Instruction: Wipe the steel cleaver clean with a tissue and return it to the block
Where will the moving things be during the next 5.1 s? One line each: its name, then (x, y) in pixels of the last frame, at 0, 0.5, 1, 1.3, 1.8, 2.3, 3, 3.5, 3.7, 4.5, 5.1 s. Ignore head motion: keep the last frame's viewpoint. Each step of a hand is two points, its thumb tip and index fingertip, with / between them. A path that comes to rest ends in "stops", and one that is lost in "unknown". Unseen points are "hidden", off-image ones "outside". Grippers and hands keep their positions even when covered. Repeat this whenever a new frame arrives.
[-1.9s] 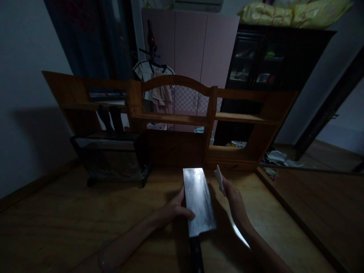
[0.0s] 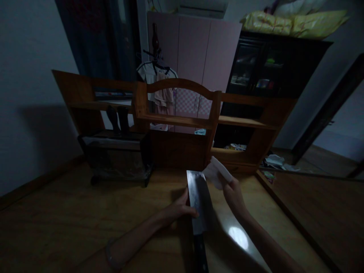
steel cleaver with black handle: (200, 218) (199, 220) (198, 220) (197, 221) (196, 224) (194, 226) (198, 223) (194, 223) (194, 222) (193, 222) (195, 220)
white tissue: (217, 174) (191, 175) (195, 179) (197, 179) (201, 181) (192, 187) (206, 177) (195, 189) (197, 189) (187, 183) (195, 185)
left hand: (198, 217)/(201, 185) (196, 216)/(203, 189) (197, 216)/(197, 179) (197, 205)/(196, 178) (187, 181)/(195, 186) (184, 179)/(196, 181) (186, 179)/(199, 187) (183, 180)/(197, 186) (183, 179)/(197, 187) (184, 179)/(197, 183) (185, 180)/(195, 185)
right hand: (218, 176)/(213, 166) (191, 189)/(186, 169) (196, 189)/(190, 173) (197, 191)/(193, 176) (200, 190)/(196, 178) (189, 201)/(185, 184) (206, 186)/(202, 172) (194, 199)/(188, 185) (198, 199)/(193, 186) (186, 193)/(181, 180) (197, 191)/(192, 179)

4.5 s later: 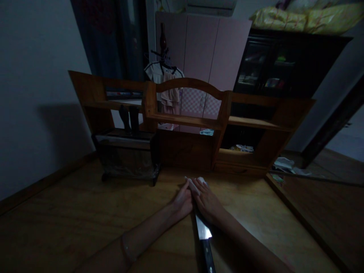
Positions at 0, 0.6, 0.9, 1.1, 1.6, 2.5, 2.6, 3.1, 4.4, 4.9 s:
steel cleaver with black handle: (202, 224) (205, 222) (204, 222) (204, 219) (198, 217) (202, 215) (202, 215) (199, 216) stops
white tissue: (196, 184) (203, 186) (206, 185) (213, 180) (201, 195) (216, 185) (215, 185) (204, 194) (199, 196) (203, 198)
left hand: (192, 179)/(206, 184) (194, 181)/(204, 186) (195, 181)/(204, 185) (195, 179)/(206, 182) (193, 179)/(206, 187) (199, 182)/(209, 184) (199, 182)/(208, 184) (198, 181)/(209, 187) (196, 183)/(205, 190) (194, 180)/(205, 186)
right hand: (195, 194)/(190, 180) (206, 192)/(200, 180) (209, 190)/(204, 180) (214, 187)/(209, 175) (202, 213)/(194, 193) (217, 195)/(214, 179) (216, 197)/(213, 178) (205, 210)/(198, 190) (202, 216)/(194, 194) (204, 217)/(199, 194)

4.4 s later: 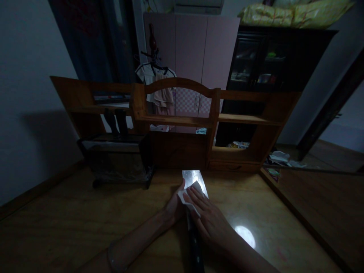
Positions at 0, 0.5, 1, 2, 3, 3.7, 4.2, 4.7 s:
white tissue: (190, 196) (195, 198) (205, 191) (212, 195) (212, 199) (216, 184) (191, 197) hidden
left hand: (189, 184)/(198, 190) (186, 181)/(197, 185) (187, 179)/(201, 182) (198, 200)/(194, 184) (195, 193)/(188, 176) (187, 181)/(191, 177) unknown
right hand: (193, 216)/(185, 195) (197, 217)/(190, 194) (204, 207)/(199, 188) (217, 188)/(206, 186) (215, 190)/(205, 191) (219, 190)/(210, 185) (196, 215)/(188, 193) unknown

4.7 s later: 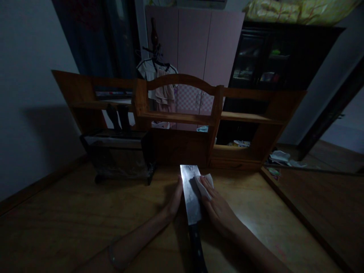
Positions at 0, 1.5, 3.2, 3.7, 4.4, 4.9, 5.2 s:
white tissue: hidden (214, 180) (214, 191) stops
left hand: (183, 175)/(199, 178) (187, 179)/(195, 178) (196, 191)/(190, 175) stops

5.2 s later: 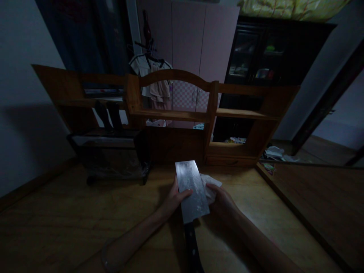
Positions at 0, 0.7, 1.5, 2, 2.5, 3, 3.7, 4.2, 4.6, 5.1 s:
white tissue: (210, 187) (211, 185) (212, 187) (212, 187) (212, 187) (208, 181) (208, 183) (206, 191) (206, 195) (207, 199)
right hand: (207, 185)/(202, 180) (207, 183)/(202, 181) (209, 185)/(204, 184) (211, 188)/(205, 187) (210, 188)/(207, 194) (205, 189)/(199, 186) (207, 190)/(202, 197) (206, 197)/(208, 208) (208, 199)/(212, 210) (208, 198)/(214, 211)

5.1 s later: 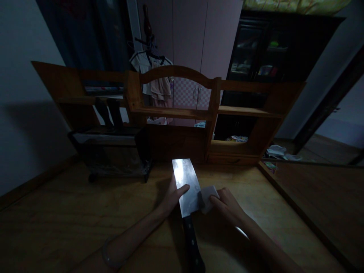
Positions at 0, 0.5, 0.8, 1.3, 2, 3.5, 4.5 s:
white tissue: (209, 198) (213, 189) (216, 184) (207, 176) (198, 182) (199, 183) (192, 192)
left hand: (188, 184)/(183, 170) (189, 184)/(183, 168) (189, 184)/(184, 169) (184, 173)/(196, 177) (180, 173)/(195, 172) (180, 172)/(195, 172) (177, 171)/(191, 174)

